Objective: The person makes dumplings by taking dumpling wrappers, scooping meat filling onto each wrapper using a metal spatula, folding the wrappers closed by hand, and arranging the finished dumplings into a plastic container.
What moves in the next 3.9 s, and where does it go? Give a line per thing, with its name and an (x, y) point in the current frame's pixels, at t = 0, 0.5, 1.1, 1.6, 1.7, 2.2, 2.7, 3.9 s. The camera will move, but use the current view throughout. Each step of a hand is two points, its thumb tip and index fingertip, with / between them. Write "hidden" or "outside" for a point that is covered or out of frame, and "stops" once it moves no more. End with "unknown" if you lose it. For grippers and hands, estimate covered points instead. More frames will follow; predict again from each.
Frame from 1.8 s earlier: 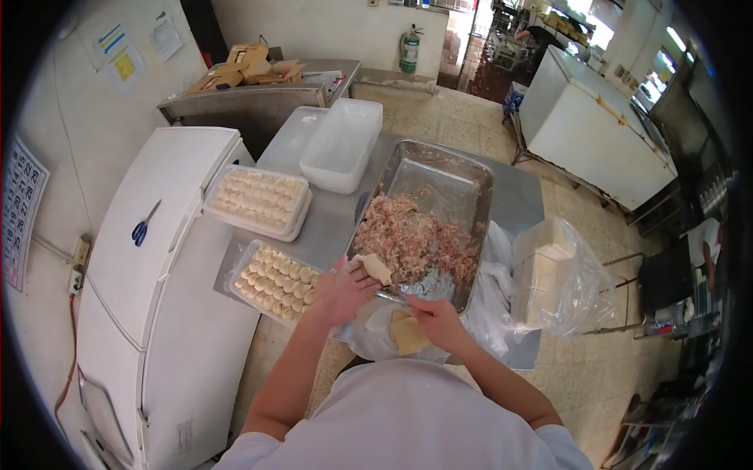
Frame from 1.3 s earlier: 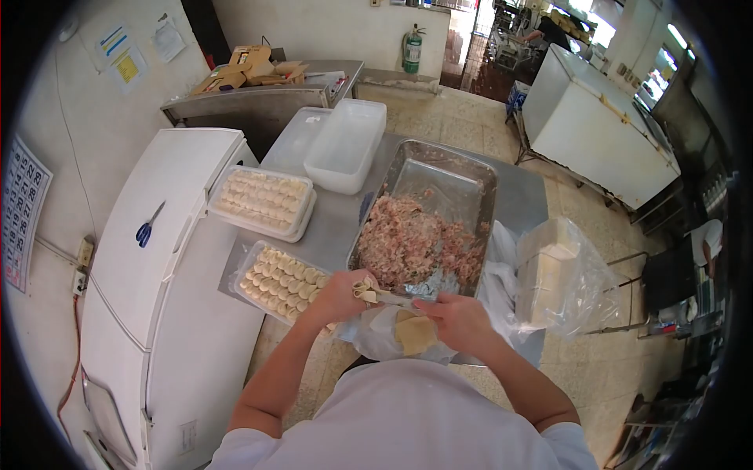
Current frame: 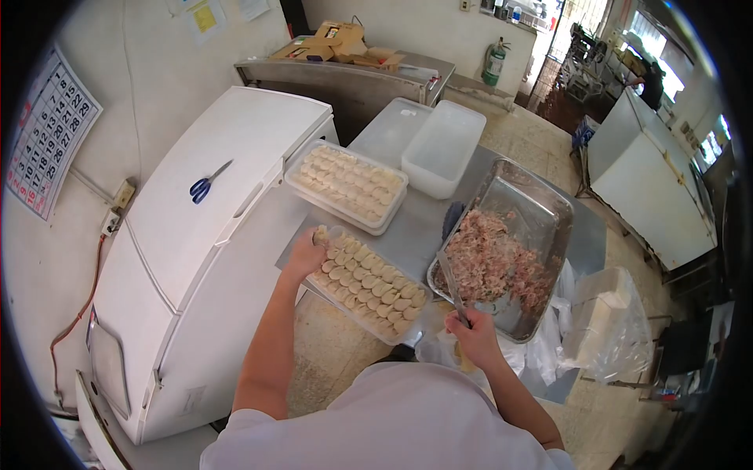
metal spatula: (453, 291) (452, 293) (463, 294) (476, 303) (481, 306) (495, 314) (502, 324) (528, 344)
dumpling wrapper with filling: (321, 235) (327, 241) (329, 246) (327, 258) (328, 259) hidden hidden hidden
left hand: (332, 241)/(325, 237) (333, 245)/(321, 242) (327, 245)/(327, 247) (326, 259)/(328, 253) (328, 260)/(330, 253) (345, 286)/(351, 269) (358, 298)/(368, 283) (485, 350)/(480, 347)
right hand: (450, 320)/(449, 326) (447, 322)/(446, 326) (458, 326)/(456, 330) (472, 333)/(470, 336) (477, 335)/(474, 337) (491, 348)/(489, 352) (498, 355)/(495, 358) (520, 362)/(516, 363)

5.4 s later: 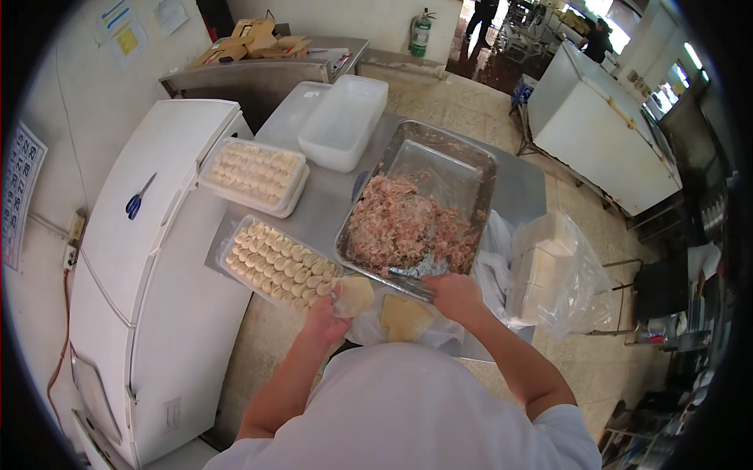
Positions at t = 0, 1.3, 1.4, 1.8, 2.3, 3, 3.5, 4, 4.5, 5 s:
metal spatula: (414, 283) (400, 274) (399, 279) (390, 275) (392, 280) (394, 287) (412, 293) (416, 279) (402, 270) (361, 275)
dumpling wrapper with filling: (353, 295) (335, 284) (336, 281) (367, 262) (369, 263) (370, 260) (369, 275) (393, 305) (359, 299) (241, 222)
left hand: (337, 284)/(350, 281) (314, 275)/(331, 268) (317, 272)/(334, 265) (349, 256)/(367, 246) (346, 255)/(365, 251) (346, 255)/(368, 255) (378, 293)/(374, 275) (410, 316)/(404, 307) (371, 302)/(364, 307) (244, 229)/(239, 223)
right hand: (438, 294)/(424, 284) (417, 285)/(408, 281) (416, 288)/(408, 282) (417, 299)/(405, 281) (425, 305)/(410, 287) (414, 308)/(407, 290) (443, 309)/(433, 296) (409, 312)/(412, 313) (401, 299)/(399, 301) (368, 304)/(370, 309)

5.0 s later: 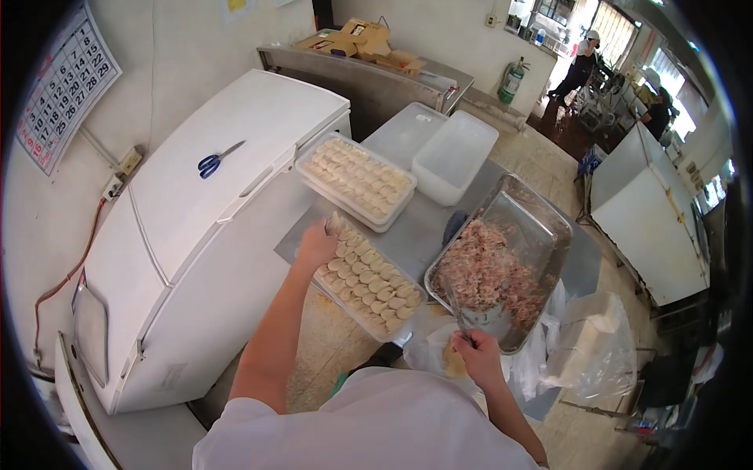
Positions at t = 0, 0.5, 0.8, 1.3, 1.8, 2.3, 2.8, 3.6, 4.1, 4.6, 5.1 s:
metal spatula: (456, 311) (446, 311) (443, 310) (478, 303) (498, 296) (430, 270) (472, 284) (472, 300) (474, 306) stops
left hand: (340, 232)/(333, 223) (343, 230)/(335, 229) (343, 225)/(336, 227) (319, 221)/(320, 219) (336, 227)/(335, 229) (323, 251)/(327, 224) (340, 256)/(342, 224) (352, 265)/(353, 235) (388, 283)/(392, 279) (392, 282)/(394, 279) (384, 278)/(386, 274)
right hand: (457, 339)/(455, 343) (443, 337)/(441, 338) (440, 338)/(438, 338) (471, 331)/(462, 335) (493, 320)/(482, 325) (422, 294)/(414, 296) (476, 314)/(481, 299) (476, 316)/(475, 319) (472, 323)/(477, 323) (473, 326)/(483, 319) (478, 321)/(487, 316)

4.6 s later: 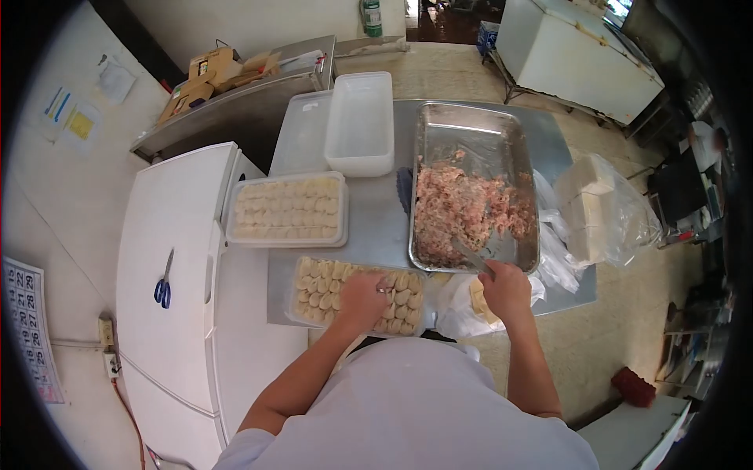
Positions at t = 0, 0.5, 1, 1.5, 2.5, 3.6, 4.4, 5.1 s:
left hand: (384, 286)/(384, 281) (374, 287)/(374, 281) (372, 289)/(369, 279) (353, 282)/(349, 277) (308, 296)/(305, 283) (295, 281)/(296, 272) (297, 294)/(293, 287) (314, 297)/(313, 285)
right hand: (484, 276)/(489, 263) (485, 269)/(490, 257) (486, 257)/(487, 246) (460, 277)/(460, 266) (335, 288)/(326, 279) (329, 286)/(316, 275) (325, 298)/(307, 286) (354, 305)/(334, 291)

